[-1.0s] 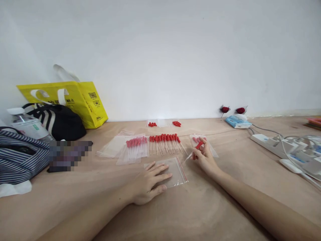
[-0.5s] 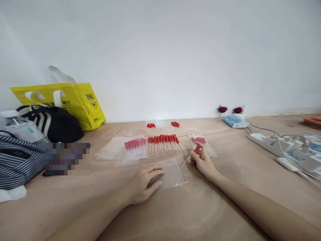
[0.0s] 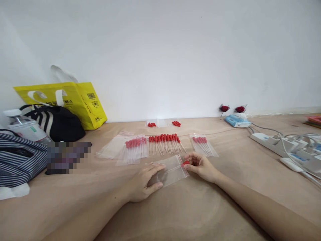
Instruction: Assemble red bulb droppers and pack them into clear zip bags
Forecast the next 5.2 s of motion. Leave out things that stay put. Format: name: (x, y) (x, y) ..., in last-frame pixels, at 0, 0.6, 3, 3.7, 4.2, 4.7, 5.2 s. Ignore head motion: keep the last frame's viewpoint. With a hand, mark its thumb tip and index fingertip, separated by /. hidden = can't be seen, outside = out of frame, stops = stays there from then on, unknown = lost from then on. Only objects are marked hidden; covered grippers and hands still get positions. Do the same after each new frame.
red bulb dropper: (180, 166) (171, 173) (175, 173) stops
red bulb dropper: (180, 144) (180, 144) (189, 144) (181, 163) (174, 170) stops
right hand: (184, 167)/(184, 162) (178, 169)/(176, 173) (188, 141)/(188, 133) (187, 161)/(188, 160) (182, 166)/(179, 172) (181, 142)/(181, 143) unknown

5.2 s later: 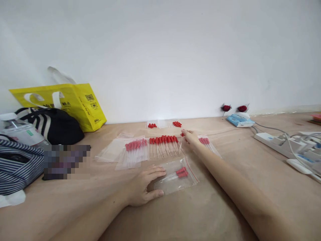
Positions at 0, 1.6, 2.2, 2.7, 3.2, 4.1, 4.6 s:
red bulb dropper: hidden (179, 144) (179, 144) (184, 143) (198, 156) (182, 172) (177, 176)

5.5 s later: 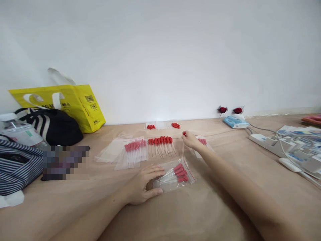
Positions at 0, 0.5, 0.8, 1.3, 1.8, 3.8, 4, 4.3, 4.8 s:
clear zip bag: (173, 176) (174, 175) (173, 175) (173, 175) (173, 175) (202, 146) stops
clear zip bag: hidden hidden hidden hidden hidden (150, 158) (164, 177) (165, 176) (167, 176)
red bulb dropper: (184, 143) (194, 154) (184, 159) (175, 168) (172, 171) hidden hidden hidden hidden
red bulb dropper: hidden hidden hidden hidden (173, 145) (173, 143) (184, 146) (193, 157) (196, 154)
left hand: (162, 192)/(167, 174) (162, 191)/(167, 174) (162, 192)/(168, 174) (162, 191)/(166, 170) (162, 191)/(167, 170) (138, 154)/(137, 152) (153, 170)/(155, 168) (158, 189)/(164, 176) (161, 192)/(166, 175)
right hand: (181, 136)/(181, 136) (201, 146)/(201, 146) (191, 153)/(193, 152) (181, 167)/(180, 165) (179, 164)/(189, 168) (172, 139)/(173, 133) (182, 142)/(183, 135) (195, 152)/(196, 146) (199, 150)/(201, 147)

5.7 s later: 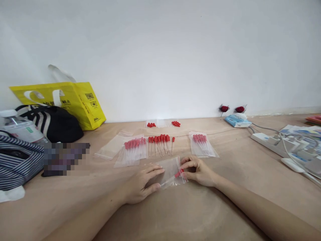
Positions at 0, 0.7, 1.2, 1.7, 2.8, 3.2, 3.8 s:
red bulb dropper: (173, 145) (173, 145) (174, 142) (195, 153) (179, 164) (171, 174) (172, 175)
left hand: (159, 186)/(167, 172) (158, 185)/(164, 179) (158, 190)/(167, 178) (159, 187)/(168, 176) (159, 187)/(166, 169) (159, 188)/(166, 170) (158, 189)/(166, 180)
right hand: (181, 176)/(178, 172) (181, 144)/(181, 145) (172, 137)/(174, 139) (200, 143)/(199, 142) (186, 159)/(187, 158) (182, 165)/(182, 170) (168, 137)/(170, 137)

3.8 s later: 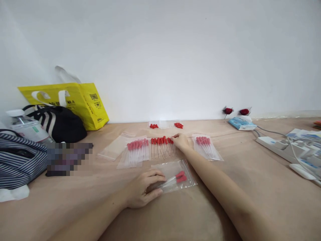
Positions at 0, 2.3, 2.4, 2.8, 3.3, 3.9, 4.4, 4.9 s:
red bulb dropper: (174, 145) (176, 174) (176, 174) (176, 174) hidden hidden hidden hidden
red bulb dropper: hidden hidden (177, 144) (202, 153) (186, 162) (176, 170) stops
red bulb dropper: hidden (172, 145) (172, 145) (172, 145) (172, 145) (172, 145) (172, 144) (189, 140)
left hand: (162, 192)/(170, 183) (159, 187)/(171, 176) (160, 187)/(170, 176) (161, 188)/(171, 175) (160, 187)/(169, 169) (161, 187)/(170, 171) (161, 190)/(169, 178) (162, 189)/(168, 175)

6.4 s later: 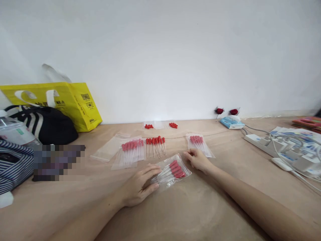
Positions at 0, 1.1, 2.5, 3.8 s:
clear zip bag: (171, 171) (191, 146) (186, 147) (186, 147)
clear zip bag: (108, 149) (108, 149) (109, 147) (155, 194)
red bulb dropper: (165, 145) (165, 145) (169, 139) (191, 160)
left hand: (156, 185)/(163, 172) (153, 176)/(157, 165) (110, 145)/(104, 148) (153, 189)/(158, 177)
right hand: (181, 154)/(186, 159) (192, 135)/(189, 134) (166, 143)/(167, 135) (191, 150)/(191, 148)

